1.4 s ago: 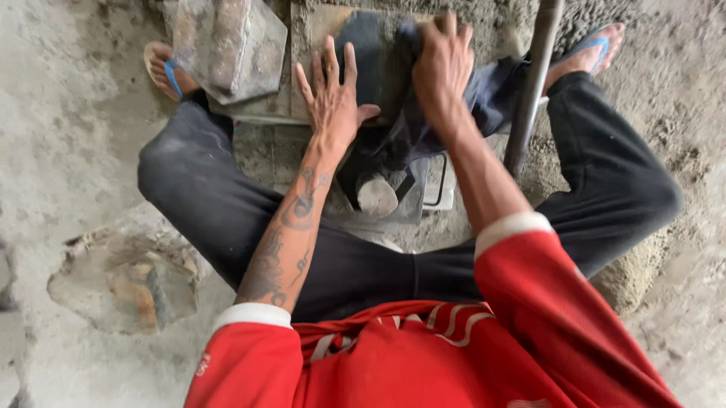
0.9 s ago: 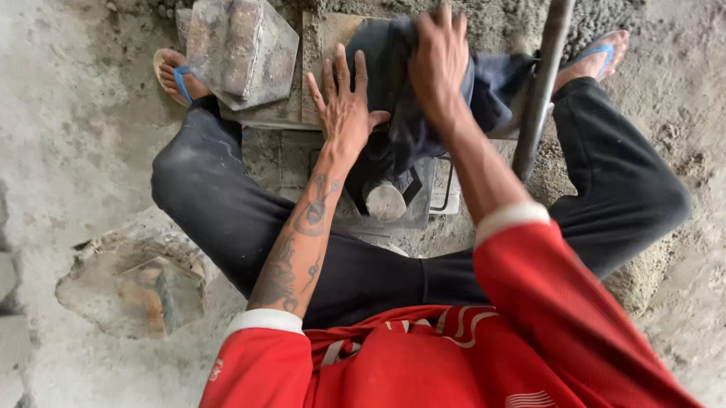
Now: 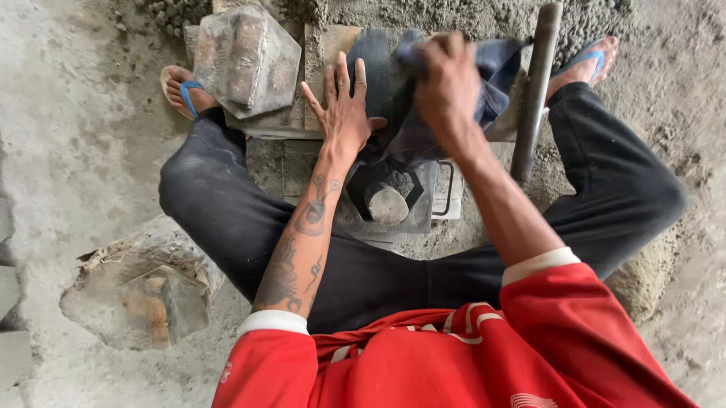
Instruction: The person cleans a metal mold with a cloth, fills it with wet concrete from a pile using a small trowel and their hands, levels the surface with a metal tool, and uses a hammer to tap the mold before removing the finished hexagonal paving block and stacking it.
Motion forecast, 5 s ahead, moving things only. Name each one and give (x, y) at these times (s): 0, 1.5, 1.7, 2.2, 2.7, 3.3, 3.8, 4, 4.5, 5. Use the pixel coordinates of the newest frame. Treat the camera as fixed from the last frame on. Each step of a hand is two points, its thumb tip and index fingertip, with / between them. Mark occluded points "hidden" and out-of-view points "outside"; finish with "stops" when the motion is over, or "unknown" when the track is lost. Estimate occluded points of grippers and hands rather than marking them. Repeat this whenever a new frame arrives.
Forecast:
dark blue cloth: (465, 96) (450, 126) (463, 108) (440, 78) (450, 138) (463, 105) (454, 132) (448, 123) (429, 76) (441, 139)
dark hexagonal plate: (383, 77) (395, 78) (385, 63) (375, 64) (401, 90) (389, 84) (392, 80) (380, 80) (359, 79) (397, 91)
left hand: (381, 125)/(358, 66) (391, 118)/(348, 60) (386, 116)/(347, 63) (380, 112)/(346, 63) (387, 118)/(341, 76) (385, 129)/(346, 78) (389, 112)/(337, 69) (378, 115)/(328, 65) (361, 117)/(330, 71) (391, 121)/(351, 73)
right hand: (427, 69)/(421, 59) (467, 100)/(474, 75) (418, 84)/(408, 65) (408, 32)/(398, 15) (472, 92)/(485, 73) (425, 89)/(413, 60) (450, 110)/(456, 97) (445, 90)/(453, 75) (381, 55)/(362, 42) (459, 96)/(463, 74)

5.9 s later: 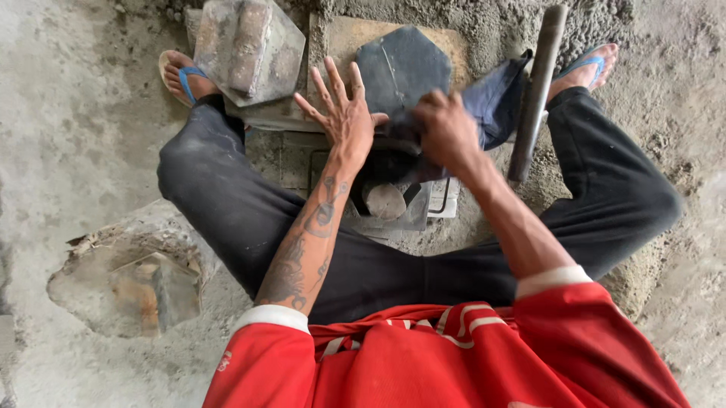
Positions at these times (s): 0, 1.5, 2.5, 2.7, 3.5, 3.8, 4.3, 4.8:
dark blue cloth: (471, 116) (471, 148) (430, 194) (433, 183) (420, 113) (410, 138) (439, 158) (447, 125)
dark hexagonal plate: (403, 73) (403, 73) (401, 84) (403, 80) (388, 80) (400, 84) (407, 85) (401, 65)
left hand: (389, 121)/(352, 67) (374, 124)/(358, 77) (373, 83)/(361, 66) (386, 96)/(365, 101) (372, 126)/(352, 63) (368, 142)/(354, 67) (394, 141)/(374, 67) (378, 126)/(355, 53)
right hand: (421, 121)/(410, 108) (422, 140)/(417, 122) (434, 161)/(461, 127) (440, 156)/(450, 127) (437, 65)/(419, 42) (413, 144)/(395, 124) (454, 128)/(452, 112) (463, 62)/(476, 51)

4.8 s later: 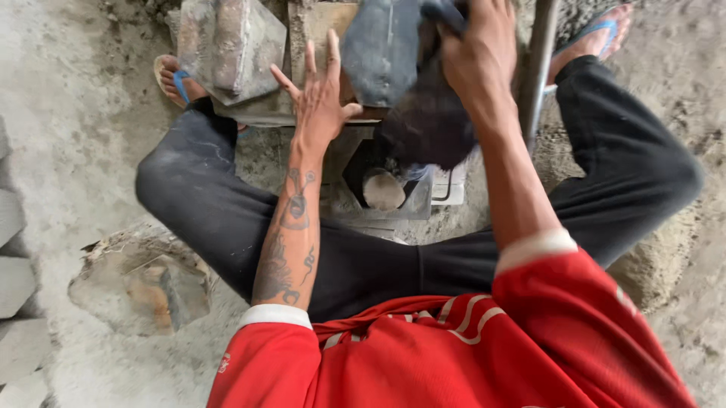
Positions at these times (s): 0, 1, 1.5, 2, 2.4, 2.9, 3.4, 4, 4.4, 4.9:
dark blue cloth: (431, 108) (410, 141) (402, 135) (394, 112) (391, 134) (405, 142) (407, 137) (443, 103) (264, 133) (272, 119)
dark hexagonal plate: (383, 48) (398, 52) (389, 54) (378, 51) (396, 80) (402, 65) (388, 68) (420, 23) stops
left hand: (364, 114)/(330, 38) (375, 109)/(348, 50) (338, 105)/(341, 62) (318, 120)/(339, 65) (336, 119)/(340, 73) (393, 137)/(353, 58) (377, 137)/(346, 65) (404, 137)/(411, 113) (262, 217)/(169, 169) (251, 176)/(229, 150)
right hand: (443, 37)/(455, 25) (403, 122)/(394, 111) (400, 89)/(392, 76) (393, 76)/(378, 53) (381, 142)/(365, 128) (425, 126)/(419, 96) (418, 121)/(423, 77) (472, 82)/(475, 57) (267, 189)/(252, 130) (303, 102)/(281, 82)

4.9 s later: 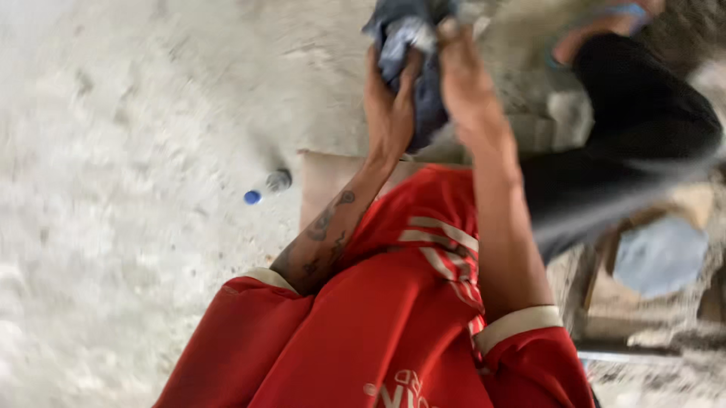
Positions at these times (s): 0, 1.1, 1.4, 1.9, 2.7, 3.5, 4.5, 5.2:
dark blue cloth: (411, 62) (246, 293) (246, 293) hidden hidden hidden hidden hidden
square metal mold with hexagonal cavity and handles: (431, 179) (431, 179) (431, 179) (444, 185) (436, 188) (538, 76) stops
left hand: (411, 63)/(397, 45) (224, 212)/(226, 203) (362, 48)/(373, 47) (407, 121)/(398, 139) (390, 131)/(379, 139) outside/(449, 25) (584, 3)/outside outside
right hand: (451, 55)/(442, 36) (242, 178)/(243, 177) (453, 27)/(429, 22) (521, 203)/(518, 210) (492, 227)/(510, 213) (657, 90)/(627, 106) (613, 42)/(597, 17) outside/(703, 0)

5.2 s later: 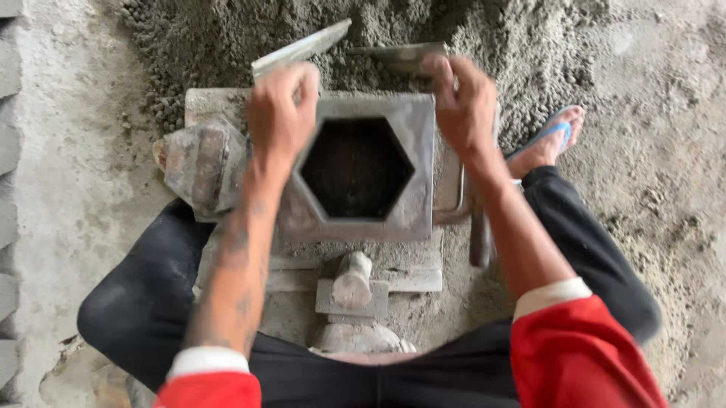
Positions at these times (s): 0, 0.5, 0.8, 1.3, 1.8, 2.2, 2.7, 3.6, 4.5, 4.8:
pale flat rectangular scraper: (302, 49) outside outside outside (329, 12) outside (303, 94) (258, 145) (264, 136) (262, 133)
gray flat rectangular scraper: (399, 58) outside (488, 23) (461, 41) (439, 50) (419, 58) (425, 83) (334, 132) (370, 68) (323, 72)
left hand: (304, 79)/(308, 105) outside outside (296, 29)/(297, 41) (332, 44)/(336, 30) outside (304, 149)/(290, 117) (276, 193)/(266, 178) (275, 172)/(272, 170) (277, 176)/(270, 168)
right hand: (443, 67)/(430, 74) outside (502, 31)/(491, 18) (460, 53)/(450, 48) (426, 95)/(434, 89) (421, 79)/(422, 65) (386, 146)/(399, 127) (384, 153)/(362, 146) (384, 68)/(378, 66) (351, 78)/(340, 85)

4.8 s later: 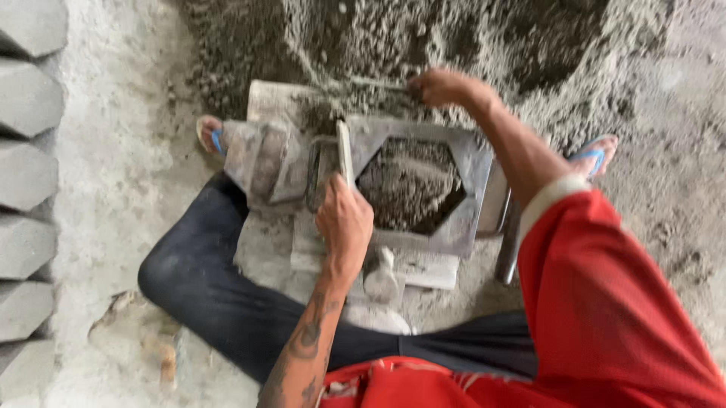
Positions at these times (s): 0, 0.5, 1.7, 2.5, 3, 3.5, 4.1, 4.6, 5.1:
pale flat rectangular scraper: (344, 156) (345, 164) (402, 176) (371, 172) (358, 139) (357, 140) (379, 144) (347, 185) (391, 163)
gray flat rectangular scraper: (391, 87) (401, 139) (451, 189) (428, 183) (523, 90) (461, 83) (457, 127) (407, 178) (483, 191)
left hand: (350, 196)/(343, 186) (355, 197)/(343, 182) (399, 214)/(392, 190) (375, 206)/(364, 188) (359, 174)/(349, 152) (357, 170)/(343, 149) (385, 186)/(380, 162) (356, 220)/(347, 202) (387, 197)/(382, 178)
right hand: (422, 102)/(408, 105) (434, 139)/(436, 144) (470, 239)/(467, 231) (476, 209)/(469, 198) (534, 86)/(522, 69) (457, 85)/(439, 76) (479, 182)/(477, 164) (457, 200)/(432, 187) (494, 234)/(485, 230)

